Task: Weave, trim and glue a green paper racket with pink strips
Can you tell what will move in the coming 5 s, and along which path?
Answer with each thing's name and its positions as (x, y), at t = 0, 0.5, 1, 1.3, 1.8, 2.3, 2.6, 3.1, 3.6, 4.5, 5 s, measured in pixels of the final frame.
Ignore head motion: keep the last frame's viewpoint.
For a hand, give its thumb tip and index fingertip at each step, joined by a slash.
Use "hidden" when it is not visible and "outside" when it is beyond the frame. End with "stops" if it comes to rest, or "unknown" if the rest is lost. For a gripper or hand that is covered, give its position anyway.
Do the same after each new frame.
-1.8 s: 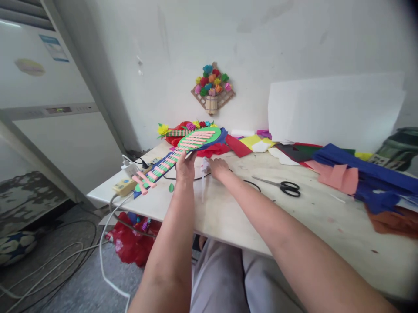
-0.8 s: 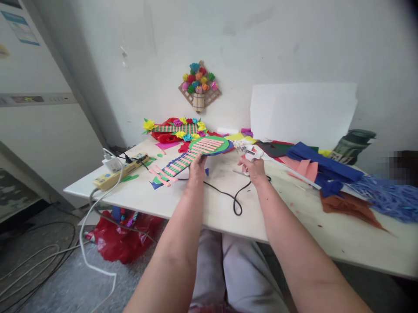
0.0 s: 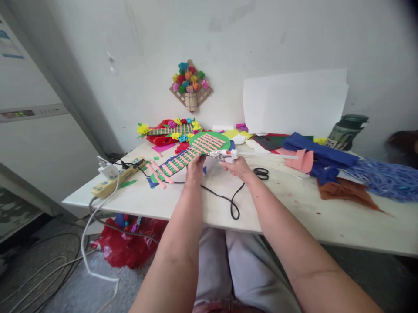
green paper racket with pink strips: (195, 151) (195, 151) (196, 151) (196, 151) (195, 152) (196, 151) (197, 151) (197, 151) (194, 152) (189, 150) (182, 145)
left hand: (200, 153)/(195, 146) (201, 154)/(196, 145) (202, 153)/(195, 145) (202, 154)/(196, 145) (201, 153)/(196, 145) (202, 153)/(195, 144) (202, 153)/(197, 144) (202, 152)/(198, 145) (197, 151)/(194, 144) (192, 150)/(187, 144) (178, 147)/(178, 141)
right hand: (220, 163)/(222, 164) (219, 163)/(221, 163) (219, 163)/(221, 160) (219, 164)/(221, 159) (220, 164)/(223, 158) (218, 164)/(221, 157) (218, 163)/(221, 157) (218, 163)/(222, 157) (220, 163)/(223, 161) (223, 158)/(227, 157) (228, 165)/(226, 157)

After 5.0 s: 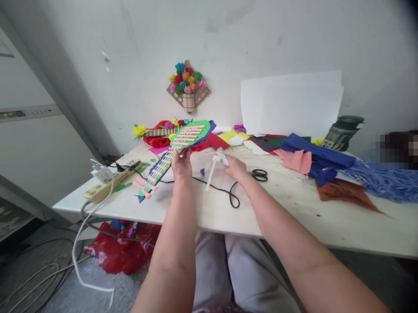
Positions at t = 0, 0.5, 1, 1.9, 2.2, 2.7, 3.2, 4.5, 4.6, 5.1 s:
green paper racket with pink strips: (179, 146) (172, 141) (184, 143) (201, 150) (200, 152) (200, 151) (203, 151) stops
white hot glue gun: (219, 158) (201, 160) (200, 159) hidden hidden hidden hidden hidden hidden hidden
black-handled scissors: (255, 175) (255, 175) (255, 175) (246, 170) (246, 169) (242, 162) (236, 161) stops
left hand: (175, 148)/(175, 142) (169, 141)/(169, 134) (181, 142)/(182, 136) (203, 151)/(199, 144) (203, 151)/(200, 145) (205, 151)/(201, 145) (209, 151)/(205, 145) (210, 151)/(207, 144) stops
right hand: (227, 166)/(224, 159) (202, 162)/(203, 158) (202, 169)/(201, 170) (246, 172)/(240, 166) (250, 172)/(244, 169) (237, 162)/(232, 159) (227, 164)/(225, 160) (225, 162)/(226, 158) (225, 162)/(226, 158) (226, 162)/(225, 154)

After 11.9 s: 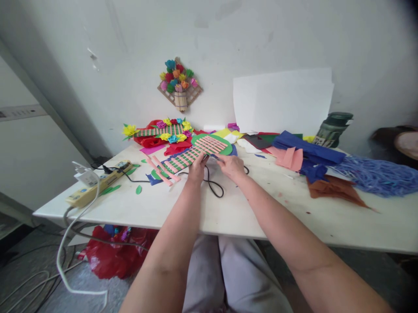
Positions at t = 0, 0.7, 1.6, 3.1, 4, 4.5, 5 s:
black-handled scissors: (225, 163) (228, 163) (239, 176) (234, 159) (226, 169) (221, 174) (222, 174)
left hand: (204, 152)/(199, 144) (200, 150)/(197, 144) (199, 151)/(196, 146) (195, 149)/(192, 144) (188, 147)/(189, 144) (187, 148)/(186, 147) (187, 148)/(183, 148)
right hand: (218, 161)/(216, 154) (223, 164)/(218, 155) (226, 162)/(219, 151) (231, 157)/(226, 159) (225, 170)/(223, 174) (219, 177)/(218, 180) (222, 177)/(220, 181)

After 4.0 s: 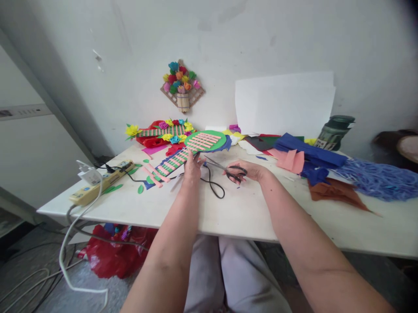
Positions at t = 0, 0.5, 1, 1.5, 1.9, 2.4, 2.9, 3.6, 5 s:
green paper racket with pink strips: (189, 150) (191, 151) (191, 151) (191, 150) (197, 149) (200, 148) (204, 150) (207, 157) (210, 160)
black-handled scissors: (227, 170) (222, 175) (223, 175) (233, 166) (251, 148) (251, 148) (253, 148) (256, 153) (230, 166)
left hand: (190, 148)/(191, 144) (189, 149)/(188, 148) (189, 149)/(185, 148) (189, 150)/(186, 150) (193, 150)/(191, 149) (206, 152)/(200, 145) (211, 153)/(209, 148) (220, 158)/(221, 162) (208, 152)/(206, 162)
right hand: (226, 171)/(224, 175) (220, 177)/(218, 181) (223, 178)/(221, 182) (234, 168)/(229, 171) (242, 145)/(248, 149) (241, 148)/(247, 148) (243, 149)/(249, 148) (247, 153)/(252, 153) (228, 170)/(228, 172)

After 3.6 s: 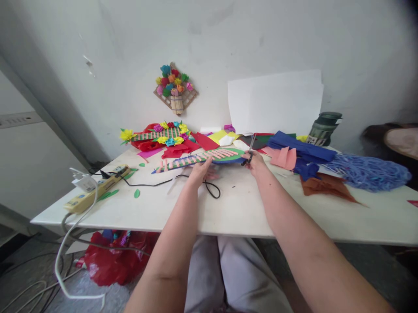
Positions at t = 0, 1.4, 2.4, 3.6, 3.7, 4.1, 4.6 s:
black-handled scissors: (250, 152) (224, 166) (228, 165) (225, 167) stops
left hand: (214, 158)/(216, 163) (203, 153)/(201, 163) (205, 153)/(208, 156) (203, 152)/(205, 152) (203, 152)/(204, 154) (200, 152)/(201, 153) (203, 154)/(205, 156)
right hand: (241, 153)/(246, 152) (222, 170)/(222, 172) (227, 163)/(225, 169) (224, 165)/(221, 171) stops

